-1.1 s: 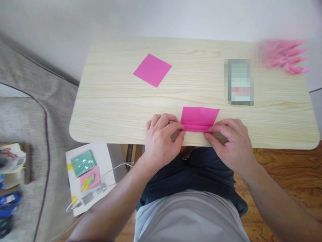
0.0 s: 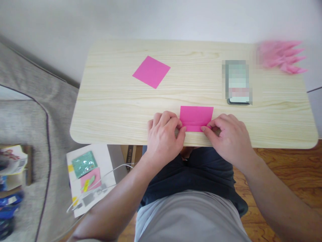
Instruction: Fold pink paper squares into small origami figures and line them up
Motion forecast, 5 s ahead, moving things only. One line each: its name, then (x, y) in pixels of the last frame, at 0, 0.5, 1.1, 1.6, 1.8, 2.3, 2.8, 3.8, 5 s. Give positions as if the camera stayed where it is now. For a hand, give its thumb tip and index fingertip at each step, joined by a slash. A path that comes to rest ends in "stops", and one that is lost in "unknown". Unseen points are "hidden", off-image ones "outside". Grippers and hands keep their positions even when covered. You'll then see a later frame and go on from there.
left hand: (183, 128)/(181, 130) (181, 129)/(180, 129) (181, 129)/(185, 125) (183, 131)/(192, 126) (183, 131)/(192, 127) (185, 134)/(189, 132) (185, 136)/(187, 137) (185, 133)/(185, 134) (186, 131)/(185, 132)
right hand: (204, 128)/(210, 131) (204, 129)/(211, 131) (210, 131)/(210, 127) (206, 132)/(208, 126) (206, 132)/(208, 124) (204, 136)/(203, 136) (206, 139)/(206, 138) (206, 134)/(208, 134) (204, 130)/(210, 132)

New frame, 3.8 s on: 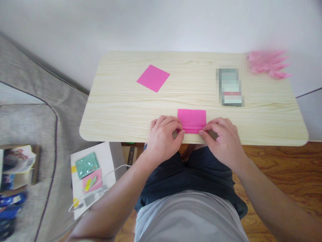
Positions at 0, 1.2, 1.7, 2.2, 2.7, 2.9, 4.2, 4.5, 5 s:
left hand: (182, 130)/(183, 132) (183, 128)/(183, 130) (181, 133)/(183, 133) (179, 138)/(182, 136) (181, 131)/(180, 132) (180, 131)/(179, 131) (178, 133)/(184, 129) (182, 134)/(186, 129) (184, 136)/(185, 135)
right hand: (201, 132)/(204, 132) (200, 128)/(206, 130) (202, 137)/(201, 136) (202, 141)/(202, 136) (201, 133)/(204, 133) (201, 133)/(205, 132) (192, 145)/(192, 133) (200, 137)/(199, 130) (202, 137)/(201, 136)

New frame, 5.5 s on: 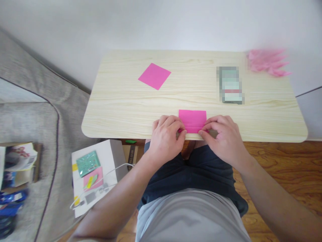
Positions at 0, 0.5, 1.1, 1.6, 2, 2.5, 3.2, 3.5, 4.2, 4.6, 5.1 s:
left hand: (184, 131)/(185, 132) (184, 132)/(183, 132) (182, 131)/(182, 131) (179, 130)/(180, 130) (180, 130)/(180, 130) (187, 135)/(192, 130) (185, 143)/(191, 134) (189, 144)/(195, 134) (193, 135)/(194, 129) (191, 132)/(192, 133) (190, 131)/(191, 133)

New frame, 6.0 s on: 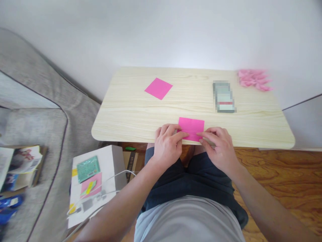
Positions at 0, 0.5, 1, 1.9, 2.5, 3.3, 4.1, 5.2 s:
left hand: (181, 137)/(188, 136) (180, 128)/(181, 122) (187, 141)/(191, 137) (184, 133)/(183, 133) (185, 134)/(186, 132) (188, 145)/(190, 143) (187, 141)/(185, 143) (189, 132)/(188, 125)
right hand: (203, 139)/(199, 135) (201, 150)/(195, 147) (198, 147)/(194, 144) (196, 127)/(197, 127) (203, 127)/(204, 119) (197, 144)/(196, 141) (195, 138)/(198, 138) (198, 133)/(200, 124)

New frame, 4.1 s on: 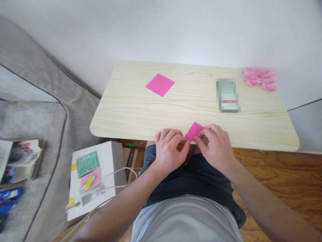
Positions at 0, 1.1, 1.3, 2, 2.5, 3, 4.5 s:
pink paper square: (194, 132) (196, 130) (195, 130) (197, 132) (197, 131) (197, 131) (200, 135)
left hand: (188, 141)/(186, 142) (190, 132)/(190, 124) (190, 131)/(191, 123) (196, 134)/(198, 131) (195, 131)/(197, 120) (195, 132)/(197, 122) (198, 136)/(205, 130)
right hand: (196, 137)/(199, 138) (200, 132)/(202, 123) (200, 133)/(203, 122) (201, 137)/(202, 135) (201, 134)/(204, 137) (202, 132)/(205, 131) (207, 138)/(206, 135)

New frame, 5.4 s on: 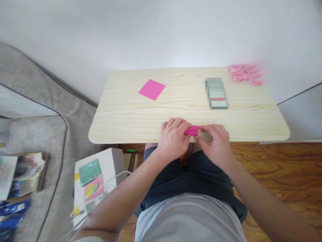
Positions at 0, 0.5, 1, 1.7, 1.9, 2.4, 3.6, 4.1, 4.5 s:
left hand: (189, 135)/(192, 129) (186, 135)/(190, 124) (182, 135)/(184, 135) (182, 134)/(182, 135) (182, 134)/(181, 135) (175, 137)/(176, 134) (182, 137)/(184, 136) (182, 134)/(180, 135) (180, 134)/(179, 135)
right hand: (198, 136)/(199, 129) (193, 138)/(192, 137) (192, 139)/(191, 137) (191, 135)/(192, 135) (190, 135)/(192, 135) (188, 141)/(187, 136) (192, 138)/(191, 137) (191, 134)/(192, 135) (188, 133)/(190, 133)

